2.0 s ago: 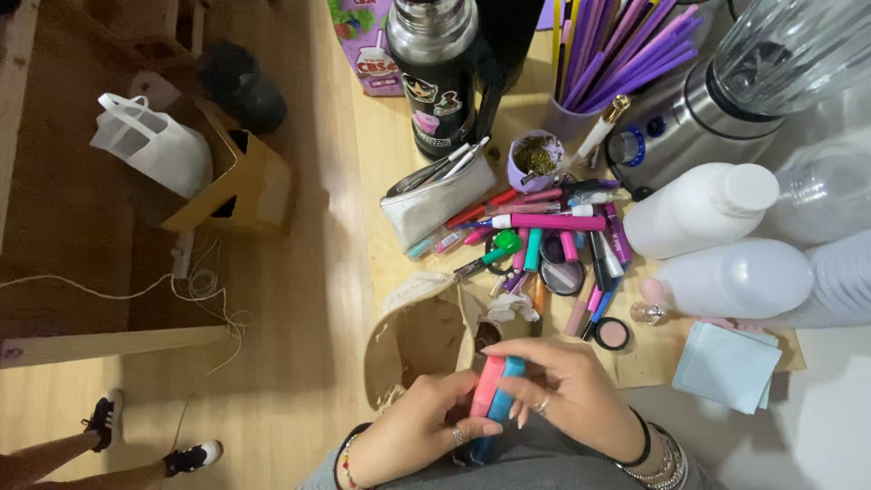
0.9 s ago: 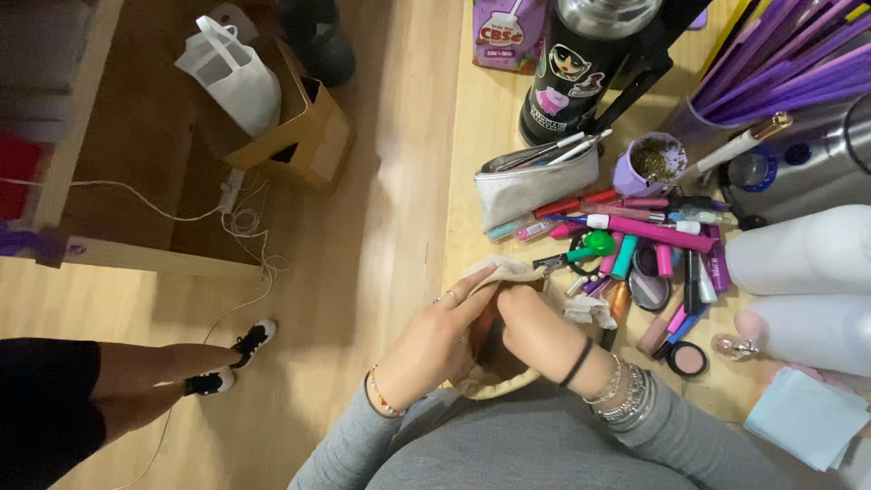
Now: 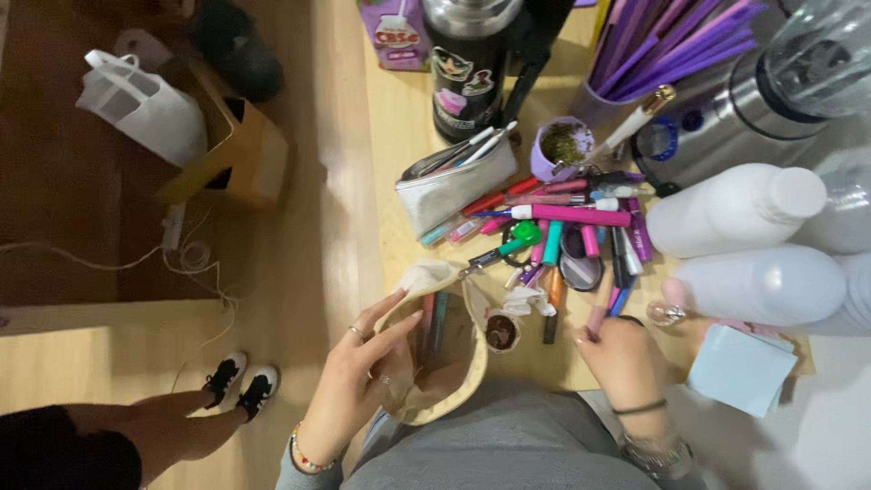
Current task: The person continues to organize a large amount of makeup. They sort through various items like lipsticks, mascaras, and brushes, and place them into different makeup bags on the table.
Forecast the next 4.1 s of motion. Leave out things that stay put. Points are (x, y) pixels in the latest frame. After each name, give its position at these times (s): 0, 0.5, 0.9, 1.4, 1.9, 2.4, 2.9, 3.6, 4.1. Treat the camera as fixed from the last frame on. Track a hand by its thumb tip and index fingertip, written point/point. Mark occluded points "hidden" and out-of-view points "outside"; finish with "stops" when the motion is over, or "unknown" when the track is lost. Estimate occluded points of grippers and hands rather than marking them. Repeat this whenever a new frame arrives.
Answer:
peach lip gloss with mauve cap: (600, 306) (554, 355) (428, 332) (428, 332) (428, 332) (428, 332) (428, 332) (428, 332) hidden
crumpled white tissue: (525, 301) (525, 301) (525, 301) (525, 301) (515, 303) (548, 308) (580, 328) stops
purple and black mascara: hidden hidden hidden hidden hidden hidden (646, 275) (473, 341) (420, 340)
left hand: (377, 372)/(421, 317) (392, 369)/(412, 318) (364, 383)/(393, 313) (361, 356)/(385, 321) (389, 355)/(404, 325) (381, 360)/(404, 328) (377, 364)/(399, 324) (383, 368)/(398, 317) (380, 373)/(395, 311)
right hand: (585, 332)/(605, 346) (629, 352)/(599, 333) (566, 282)/(521, 260) (555, 282)/(533, 276) (536, 287)/(519, 282) (582, 296)/(585, 297) (703, 299)/(709, 291) (497, 336)/(487, 326) (594, 249)/(585, 238)

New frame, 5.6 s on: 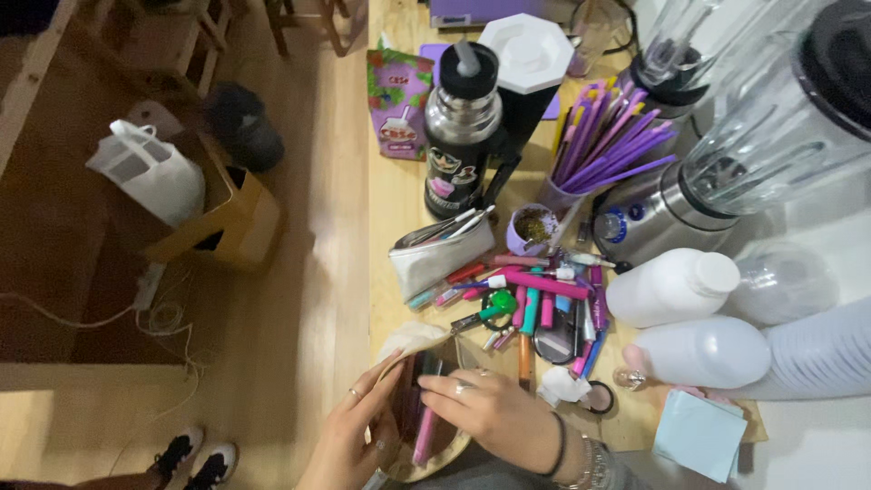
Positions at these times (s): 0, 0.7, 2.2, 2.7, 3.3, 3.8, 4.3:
pink lip gloss with black cap: (426, 415) (417, 392) hidden hidden hidden hidden hidden
hot pink mascara with teal lettering: (547, 284) (547, 284) (569, 312) (569, 324) stops
teal mascara: (531, 309) (531, 309) (531, 309) (535, 301) (577, 359) (425, 381) (426, 379)
left hand: (377, 417)/(404, 366) (364, 424)/(395, 364) (423, 433)/(420, 436) (407, 444)/(380, 468) (388, 450)/(390, 399) (391, 461)/(392, 388) (381, 456)/(380, 386)
right hand: (449, 400)/(425, 393) (578, 345)/(571, 329) (570, 352)/(584, 325) (516, 324)/(540, 342) (602, 399)/(626, 396) (435, 426)/(444, 443) (497, 308)/(485, 304)

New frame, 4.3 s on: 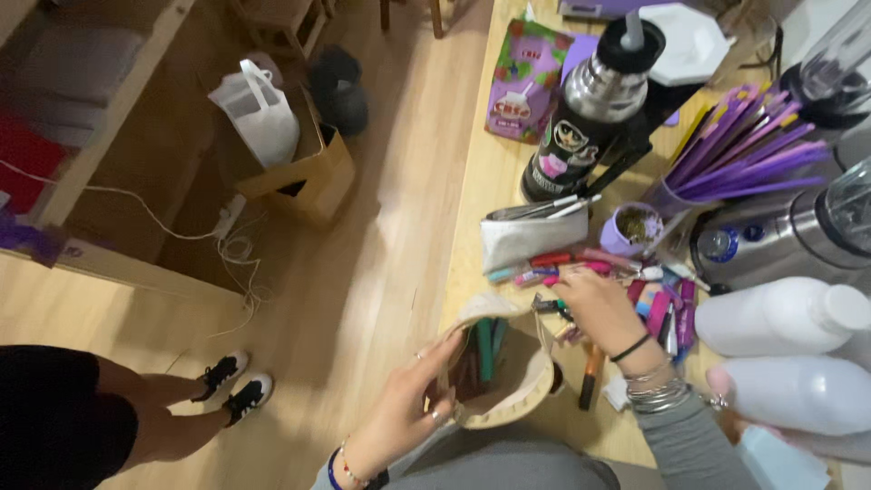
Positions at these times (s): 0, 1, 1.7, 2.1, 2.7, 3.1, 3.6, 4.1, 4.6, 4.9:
beige makeup bag: (501, 365) (499, 361) (495, 360) (487, 358) (484, 357) (480, 357) (491, 361) (482, 362) (479, 361) (494, 359)
hot pink mascara with teal lettering: (657, 314) (657, 314) (657, 314) (657, 314) (657, 314) (657, 314) (657, 314) (657, 314) (660, 326) (670, 339)
bright pink makeup tube: (606, 260) (575, 288) (498, 328) (498, 328) (498, 328) (498, 328) hidden hidden hidden hidden
metallic pink mascara: (634, 291) (634, 291) (634, 291) (634, 291) (634, 291) (644, 285) (603, 355) (477, 348) stops
left hand: (445, 400)/(460, 334) (447, 393)/(462, 327) (448, 397)/(460, 329) (433, 390)/(452, 323) (430, 391)/(458, 339) (424, 391)/(451, 340) (442, 394)/(460, 332) (427, 395)/(452, 336) (431, 390)/(454, 335) (453, 370)/(465, 340)
right hand: (570, 299)/(559, 292) (581, 299)/(585, 290) (493, 418)/(482, 396) (625, 400)/(624, 384) (623, 326)/(616, 315) (652, 314)/(637, 294) (638, 355)/(626, 337) (693, 361)/(691, 360) (632, 355)/(650, 375) (667, 383)/(689, 377)

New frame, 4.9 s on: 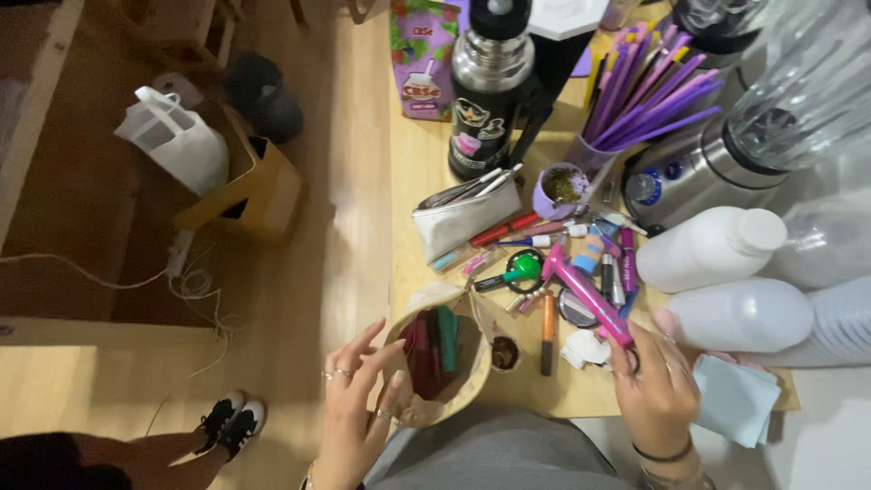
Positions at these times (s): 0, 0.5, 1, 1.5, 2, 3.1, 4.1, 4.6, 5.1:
hot pink mascara with teal lettering: (593, 302) (483, 400) (483, 385) (495, 353) (435, 354) stops
purple-magenta tube with white lettering: (627, 260) (627, 260) (627, 260) (627, 260) (627, 260) (627, 260) (600, 305) (424, 357) (424, 357)
left hand: (396, 379)/(403, 345) (433, 393)/(456, 369) (431, 392)/(441, 370) (415, 387)/(410, 355) (379, 398)/(396, 328) (386, 387)/(408, 336) (397, 395)/(405, 342) (391, 395)/(407, 327) (415, 404)/(410, 383)
right hand: (611, 338)/(629, 328) (552, 397)/(549, 365) (561, 373)/(541, 361) (546, 355)/(536, 334) (569, 335)/(544, 306) (625, 300)/(628, 284) (613, 349)/(605, 363) (458, 420)/(438, 417) (613, 339)/(618, 340)

